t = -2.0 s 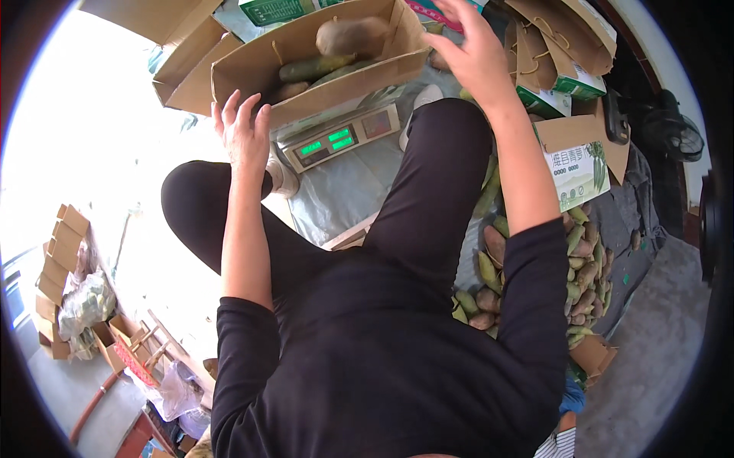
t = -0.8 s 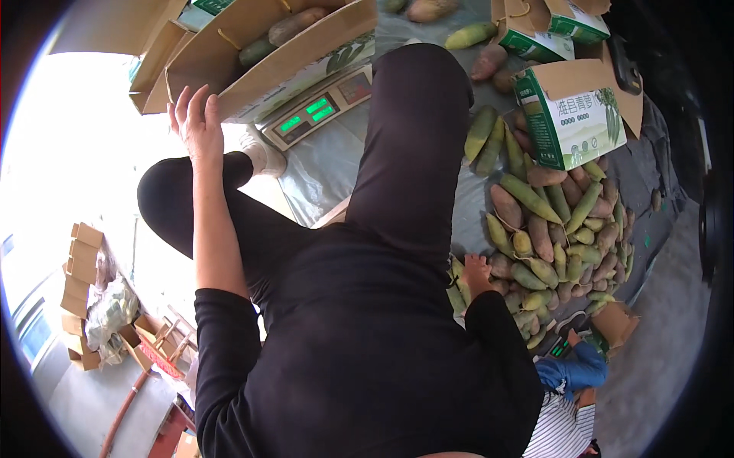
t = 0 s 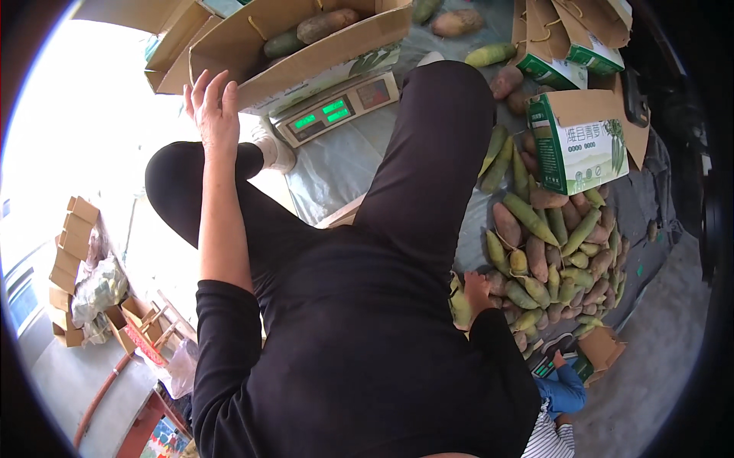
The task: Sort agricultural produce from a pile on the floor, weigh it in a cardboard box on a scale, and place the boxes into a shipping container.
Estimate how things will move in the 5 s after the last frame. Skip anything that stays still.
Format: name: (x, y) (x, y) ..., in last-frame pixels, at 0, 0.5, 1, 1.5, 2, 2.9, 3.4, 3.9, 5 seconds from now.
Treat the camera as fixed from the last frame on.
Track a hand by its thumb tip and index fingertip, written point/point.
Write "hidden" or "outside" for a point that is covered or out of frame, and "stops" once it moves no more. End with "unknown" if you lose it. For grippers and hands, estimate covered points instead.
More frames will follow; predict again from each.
open cardboard gift box with yellow handles: (300, 52) (300, 52) (300, 52) (300, 52) (300, 52) (284, 35) (311, 35) (252, 43) (235, 259)
long green radish: hidden (479, 282) (542, 145) outside (291, 60) stops
right hand: (470, 285)/(469, 278) (483, 287)/(484, 273) (562, 170)/(576, 160) outside outside outside (414, 5)/(430, 11) outside (195, 182)/(205, 173)

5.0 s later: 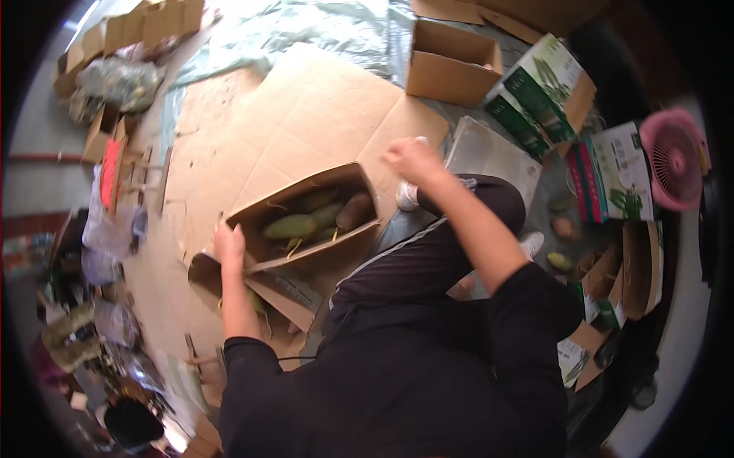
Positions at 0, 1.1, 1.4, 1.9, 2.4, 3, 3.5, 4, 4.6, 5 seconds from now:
open cardboard gift box with yellow handles: (300, 223) (282, 197) (294, 204) (287, 199) (247, 207) (345, 261) stops
open cardboard gift box with yellow handles: (577, 355) (577, 355) (577, 355) (577, 355) (577, 355) (577, 355) (613, 361) (611, 364) (624, 362) (655, 323)
left hand: (238, 224)/(224, 221) (228, 221)/(230, 223) (310, 188)/(317, 176) (344, 212)/(340, 197) (308, 232)/(308, 225) (462, 122)/(461, 117) (502, 160)/(504, 150) (505, 161)/(508, 150) (505, 163)/(509, 152) (498, 161)/(503, 148)
right hand: (385, 157)/(391, 158) (578, 265)/(577, 265) (575, 263)/(573, 264) (565, 275)/(564, 277) (568, 266)/(567, 264) (574, 297)/(574, 297) (563, 304)/(563, 302) (561, 329)/(560, 330) (593, 368)/(591, 374) (638, 315)/(634, 316)

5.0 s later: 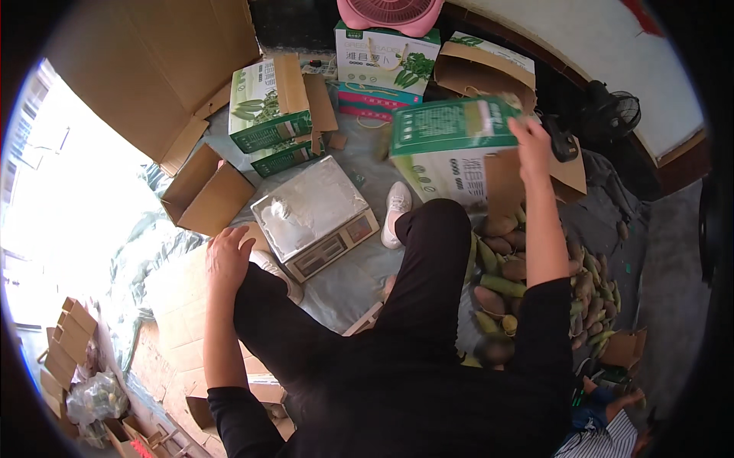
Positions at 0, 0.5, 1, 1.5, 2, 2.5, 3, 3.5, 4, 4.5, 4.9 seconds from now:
open cardboard gift box with yellow handles: (461, 149) (339, 158) (316, 176) (303, 182) (298, 187) stops
green radish: (466, 245) (466, 245) (466, 245) (466, 245) (466, 245) (466, 245) (466, 245) (458, 243) (468, 250) (430, 140) (387, 158)
left hand: (252, 241)/(247, 228) (248, 242)/(243, 230) (244, 245)/(240, 232) (248, 239)/(244, 227) (241, 240)/(237, 229) (245, 237)/(242, 223) (276, 233)/(274, 208) (280, 236)/(276, 228) (287, 235)/(284, 226) stops
right hand: (513, 120)/(513, 125) (292, 164)/(299, 160) (313, 191)/(310, 192) (320, 198)/(319, 201) (369, 154)/(366, 142) (463, 262)/(464, 264) (445, 278)/(453, 276) (446, 275)/(446, 273) (487, 227)/(491, 221) (450, 131)/(449, 117) (287, 180)/(281, 175)

